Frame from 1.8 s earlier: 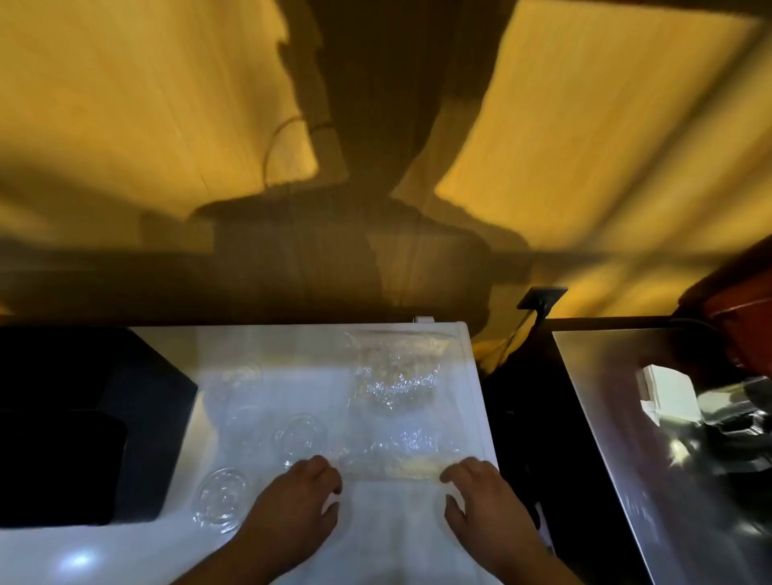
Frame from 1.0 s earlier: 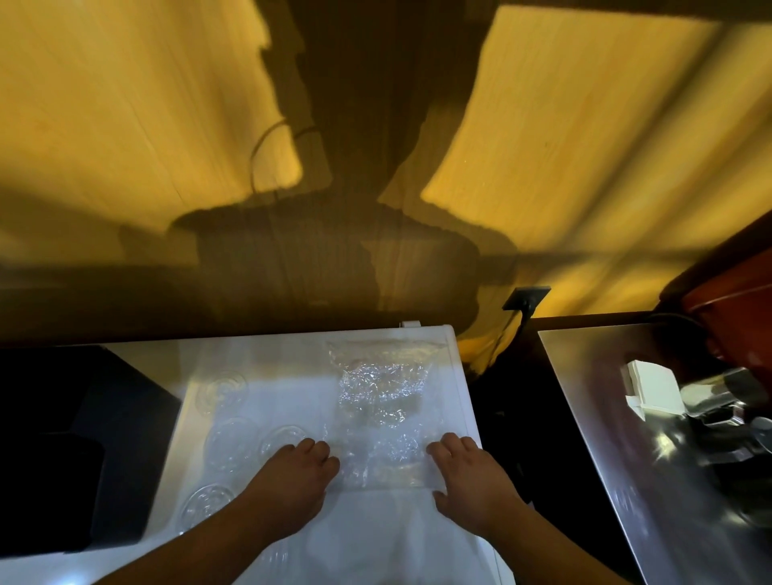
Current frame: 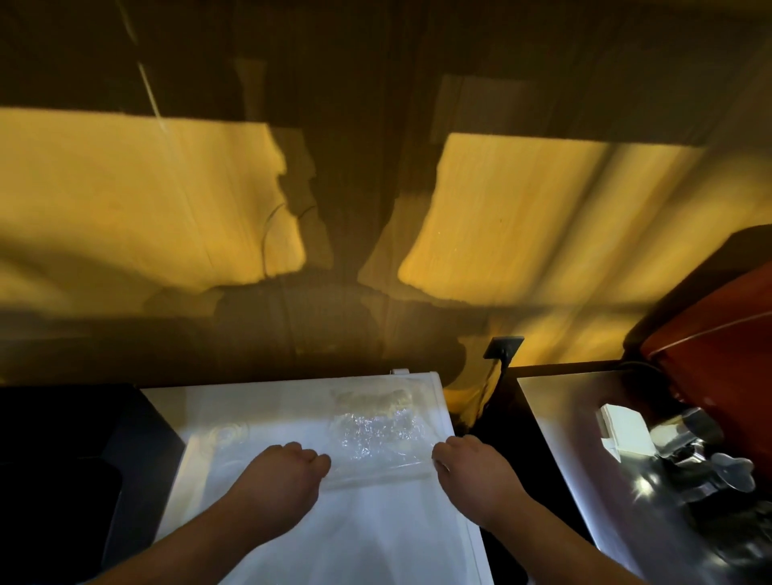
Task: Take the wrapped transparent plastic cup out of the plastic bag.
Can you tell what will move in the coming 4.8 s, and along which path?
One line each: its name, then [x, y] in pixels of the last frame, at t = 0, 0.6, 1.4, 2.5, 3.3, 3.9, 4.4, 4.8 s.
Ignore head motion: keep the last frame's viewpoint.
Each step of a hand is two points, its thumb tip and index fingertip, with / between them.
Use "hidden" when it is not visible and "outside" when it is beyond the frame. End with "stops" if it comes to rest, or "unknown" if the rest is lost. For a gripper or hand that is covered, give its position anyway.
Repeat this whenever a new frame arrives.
clear plastic bag: [380, 437] [387, 423] [400, 466] [414, 464] [398, 462] [390, 468] [394, 479] [396, 452]
stack of clear plastic cups: [376, 432] [384, 442] [396, 479] [401, 486] [385, 491] [379, 502] [384, 505] [389, 487]
left hand: [311, 470]/[311, 472] [327, 366]/[319, 370] [348, 416]/[345, 420] [392, 417]/[399, 374] [398, 396]/[399, 416] [391, 411]/[398, 434] [406, 423]/[387, 444] [393, 384]/[374, 411]
right hand: [437, 457]/[438, 463] [452, 369]/[453, 382] [461, 429]/[468, 443] [482, 449]/[496, 472] [423, 413]/[410, 445] [396, 445]/[405, 434] [396, 430]/[400, 450] [431, 410]/[426, 429]

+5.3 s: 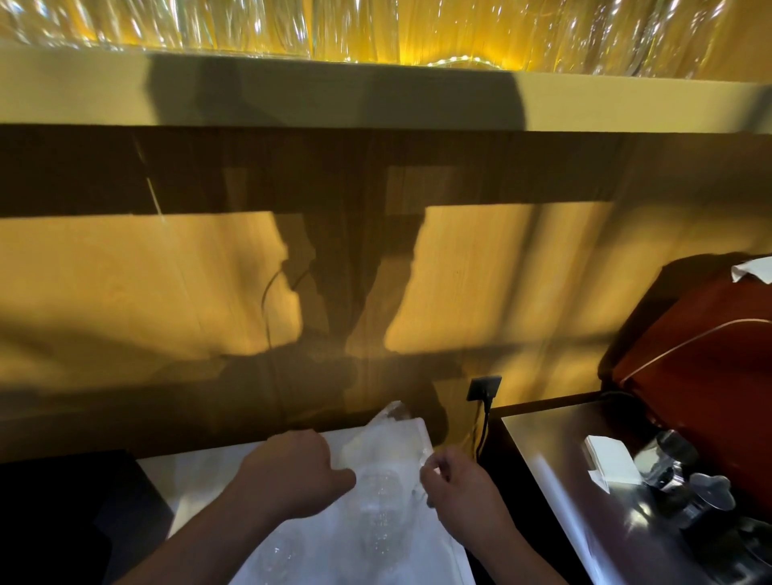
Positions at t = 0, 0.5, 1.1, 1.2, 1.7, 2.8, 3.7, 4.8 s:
clear plastic bag: [381, 497] [383, 502] [384, 503] [377, 510] [381, 531] [391, 534] [384, 507] [406, 457]
stack of clear plastic cups: [381, 521] [384, 518] [383, 514] [384, 522] hidden hidden [349, 502] hidden
left hand: [350, 473]/[309, 486] [344, 470]/[312, 477] [350, 433]/[333, 445] [350, 430]/[338, 447] [354, 437]/[345, 456] [360, 461]/[353, 479] [309, 465]/[291, 469] [307, 465]/[305, 472]
right hand: [415, 468]/[425, 465] [423, 496]/[427, 460] [418, 440]/[424, 446] [384, 451]/[378, 456] [373, 521]/[362, 473] [379, 533]/[386, 492] [347, 505]/[342, 465] unknown

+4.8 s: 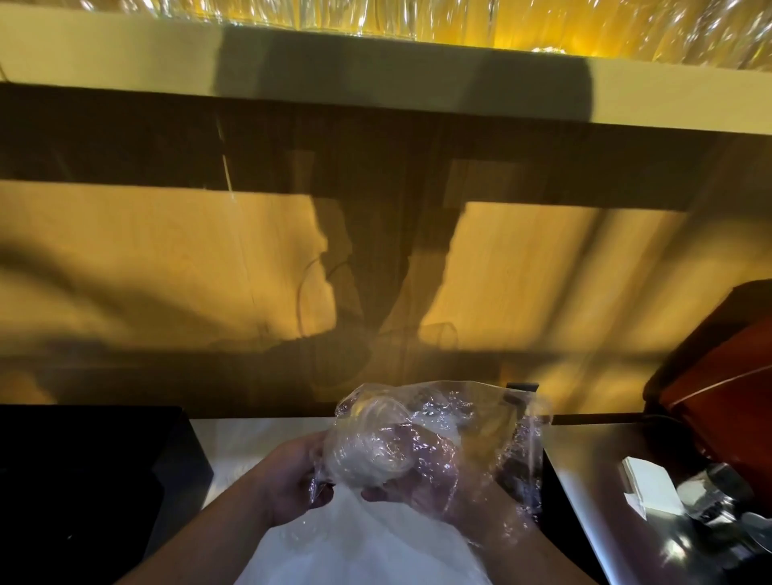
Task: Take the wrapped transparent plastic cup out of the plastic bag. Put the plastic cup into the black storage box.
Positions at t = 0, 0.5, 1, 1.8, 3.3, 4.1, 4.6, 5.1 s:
clear plastic bag: [434, 452] [371, 419] [361, 440] [391, 480] stops
stack of clear plastic cups: hidden [434, 405] [506, 384] [392, 415] [207, 424] [265, 467] [159, 476] outside
left hand: [348, 445]/[346, 450] [307, 441]/[313, 450] [281, 442]/[285, 448] [308, 430]/[291, 424] [219, 450]/[214, 390] [281, 492]/[267, 419] [142, 469]/[144, 415] outside

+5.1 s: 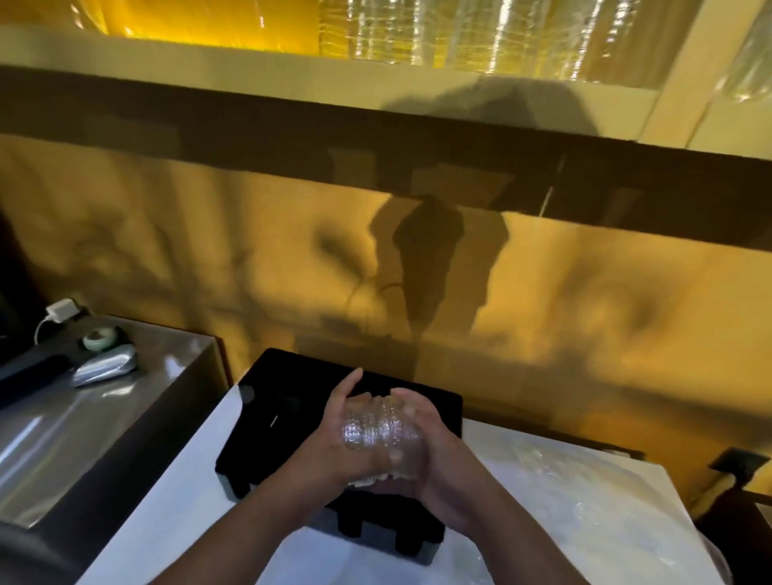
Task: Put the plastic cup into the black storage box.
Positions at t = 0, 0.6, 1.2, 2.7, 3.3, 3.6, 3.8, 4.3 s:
stack of clear plastic cups: [375, 439] [368, 445] [429, 447] [172, 394] stops
stack of clear plastic cups: hidden hidden hidden [248, 408] [235, 454] [236, 462] [237, 466] [235, 477]
left hand: [399, 463]/[372, 375] [396, 475]/[380, 395] [460, 461]/[430, 389] [191, 403]/[201, 367] [194, 408]/[205, 370] stops
right hand: [396, 402]/[387, 394] [383, 405]/[377, 399] [441, 420]/[427, 412] [209, 403]/[252, 380] [232, 464]/[236, 416] [240, 473]/[236, 419] [239, 474]/[239, 422] [232, 473]/[242, 427]

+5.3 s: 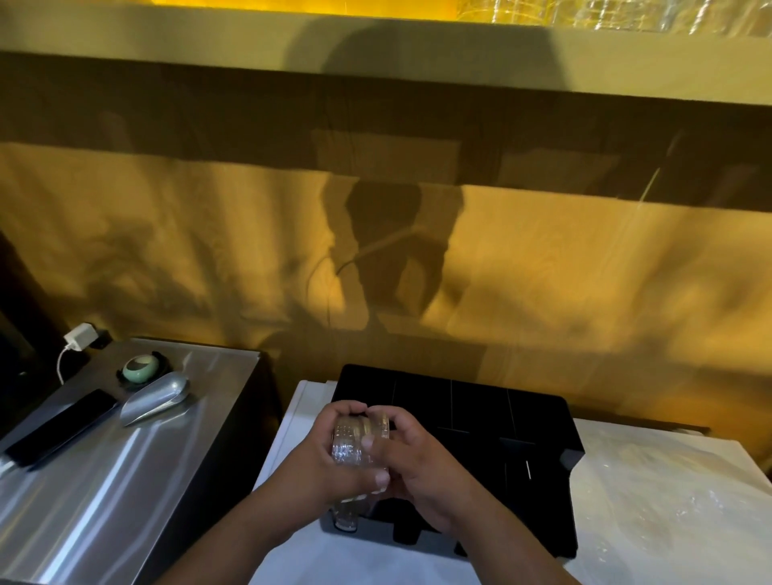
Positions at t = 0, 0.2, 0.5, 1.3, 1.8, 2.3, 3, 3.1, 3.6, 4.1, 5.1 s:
stack of clear plastic cups: [352, 449] [353, 448] [352, 453] [329, 440] [304, 445] [274, 440] [261, 448] [259, 448] [280, 446] [348, 444] [355, 460]
stack of clear plastic cups: hidden hidden hidden [368, 463] [349, 465] [343, 460] [338, 484] [337, 485] [334, 482] hidden hidden
left hand: [385, 487]/[368, 414] [388, 489]/[371, 415] [390, 488]/[367, 417] [371, 463]/[344, 399] [341, 459]/[321, 404] [305, 444]/[290, 400] [290, 453]/[282, 410] [289, 454]/[281, 411] [316, 461]/[301, 410] [368, 481]/[359, 405] [348, 470]/[341, 461]
right hand: [358, 443]/[362, 419] [361, 446]/[363, 424] [356, 446]/[362, 430] [348, 425]/[337, 424] [328, 426]/[322, 426] [323, 492]/[346, 419] [332, 515]/[337, 433] [332, 513]/[337, 434] [332, 459]/[327, 455] [331, 452]/[335, 431] [367, 489]/[367, 450]

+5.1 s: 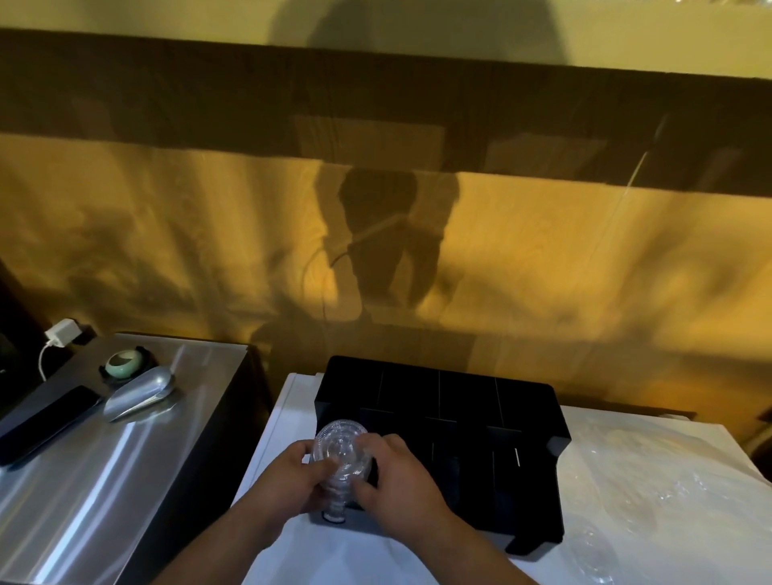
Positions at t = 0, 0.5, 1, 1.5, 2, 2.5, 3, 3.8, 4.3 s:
stack of clear plastic cups: [341, 451] [342, 454] [348, 459] [342, 467] [340, 469] [339, 470] [343, 467] [351, 469] [356, 477]
left hand: [334, 462]/[328, 452] [336, 462]/[322, 438] [348, 465]/[335, 430] [325, 507]/[318, 511] [334, 547]/[339, 515] [312, 525]/[318, 489] [330, 502]/[331, 465] [337, 502]/[336, 478] [381, 583]/[372, 571]
right hand: [353, 480]/[353, 441] [353, 488]/[351, 454] [360, 495]/[352, 449] [352, 499]/[353, 454] [360, 506]/[350, 470] [369, 515]/[345, 471] [368, 519]/[347, 477] [384, 502]/[374, 478] [438, 577]/[432, 559]

